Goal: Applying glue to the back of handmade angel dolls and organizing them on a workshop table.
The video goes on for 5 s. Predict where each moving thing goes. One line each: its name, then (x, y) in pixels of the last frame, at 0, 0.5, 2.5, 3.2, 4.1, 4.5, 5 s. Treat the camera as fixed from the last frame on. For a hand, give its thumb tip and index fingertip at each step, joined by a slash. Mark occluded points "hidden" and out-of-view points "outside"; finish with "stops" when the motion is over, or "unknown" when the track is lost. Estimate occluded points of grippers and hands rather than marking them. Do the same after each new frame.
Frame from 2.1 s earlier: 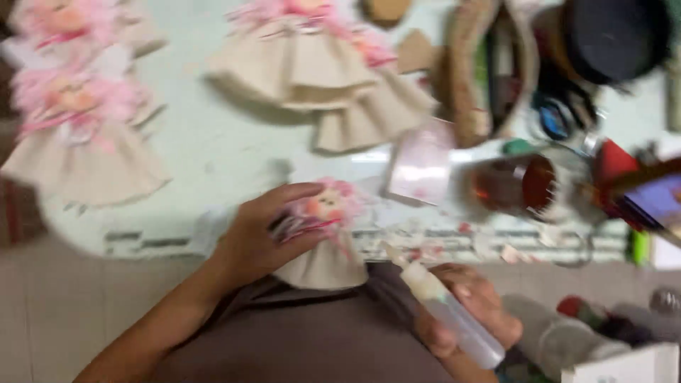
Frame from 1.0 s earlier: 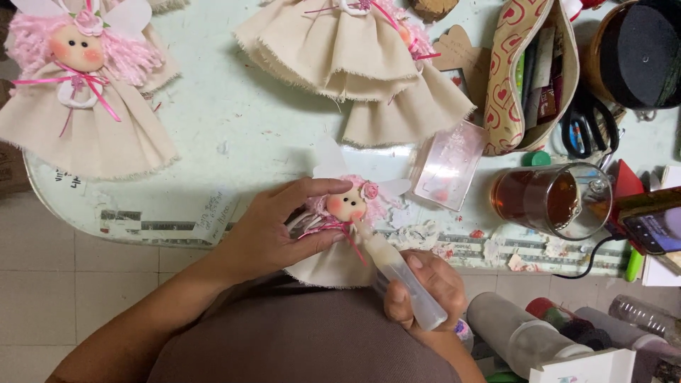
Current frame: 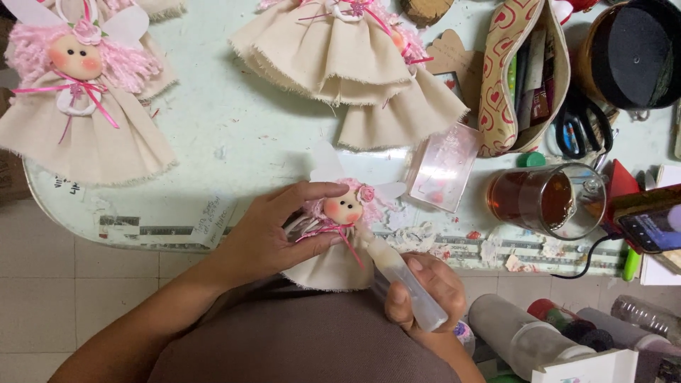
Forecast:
right hand: (402, 287)/(428, 280) (416, 260)/(401, 282) (399, 264)/(402, 274) (385, 278)/(404, 262) (388, 287)/(414, 275) (384, 283)/(405, 269) (377, 287)/(412, 278)

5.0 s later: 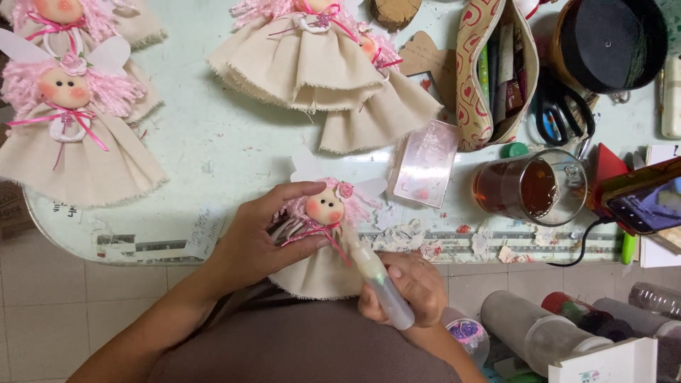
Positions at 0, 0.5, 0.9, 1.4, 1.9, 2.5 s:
translucent glue squeeze bottle: (380, 283) (370, 274) (366, 271) (363, 272) (372, 276) (364, 270)
right hand: (365, 285)/(397, 274) (356, 277)/(383, 265) (352, 275)/(378, 261) (354, 277)/(377, 266) (356, 283)/(387, 272) (348, 275)/(381, 267)

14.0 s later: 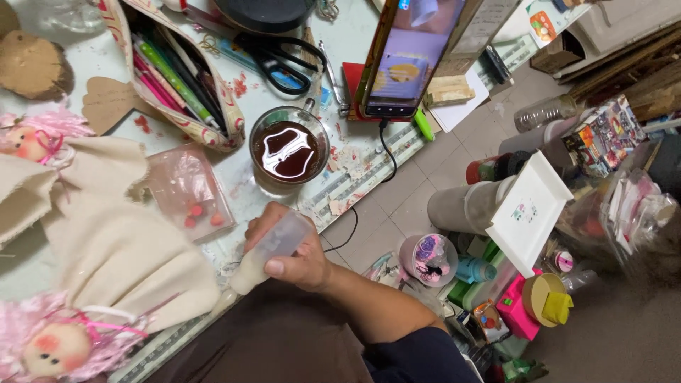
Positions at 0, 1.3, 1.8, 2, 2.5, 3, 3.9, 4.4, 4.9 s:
angel doll with pink hair and cream dress: (109, 298) (160, 285) (89, 323) stops
translucent glue squeeze bottle: (268, 253) outside (202, 373) (194, 368) (192, 374) (207, 361) (199, 349) (194, 347) (206, 344)
left hand: (10, 357)/(14, 339) (113, 346)/(125, 339) (46, 380)/(76, 362) (48, 380)/(74, 368) (47, 380)/(72, 364) (42, 382)/(72, 370) (50, 378)/(72, 368) stops
right hand: (267, 266)/(250, 245) outside/(216, 367) (196, 378)/(202, 359) (191, 371)/(190, 354) (189, 375)/(182, 360) (201, 362)/(200, 344) (184, 356)/(203, 329) (169, 358)/(208, 346) (192, 351)/(208, 323)

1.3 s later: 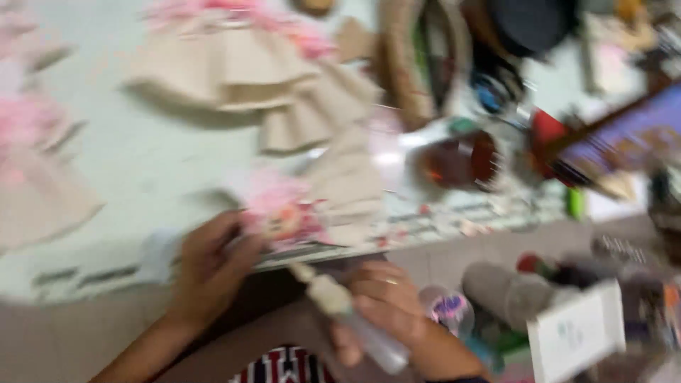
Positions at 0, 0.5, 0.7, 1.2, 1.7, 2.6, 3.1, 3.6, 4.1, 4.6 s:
angel doll with pink hair and cream dress: (313, 210) (287, 213) (284, 213) (285, 213) (285, 214) (287, 214) (287, 215) (287, 214) (282, 206) (279, 204)
translucent glue squeeze bottle: (353, 321) (340, 302) (332, 294) (326, 297) (339, 293) (339, 280) (342, 278) (343, 279) (330, 280) (336, 273)
left hand: (263, 238)/(266, 237) (238, 239)/(253, 236) (236, 239)/(247, 240) (235, 239)/(248, 236) (235, 239)/(247, 241) (237, 238)/(246, 240) (239, 240)/(247, 240) (238, 239)/(247, 239) (233, 238)/(244, 238) (234, 238)/(238, 245)
right hand: (347, 335)/(359, 304) (328, 303)/(350, 291) (321, 295)/(340, 281) (315, 297)/(328, 282) (327, 292)/(344, 277) (325, 279)/(347, 266) (324, 275)/(346, 282) (329, 278)/(352, 263) (334, 276)/(323, 284) (342, 268)/(328, 265)

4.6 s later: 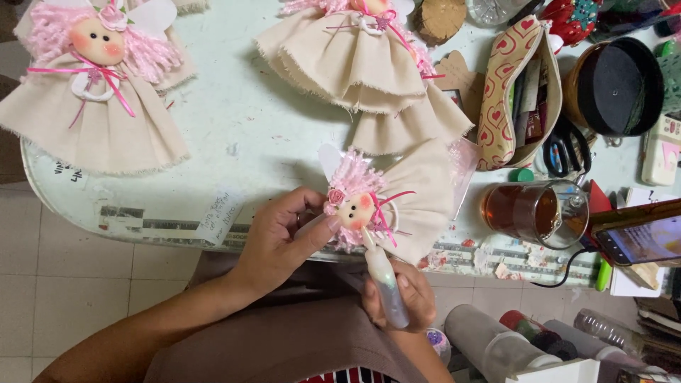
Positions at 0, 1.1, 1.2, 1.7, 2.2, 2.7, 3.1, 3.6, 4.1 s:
right hand: (394, 281)/(379, 273) (376, 282)/(388, 280) (380, 283)/(384, 292) (383, 285)/(383, 280) (399, 283)/(379, 284) (400, 287)/(376, 282) (402, 283)/(375, 292) (399, 287)/(371, 300) (399, 290)/(372, 309)

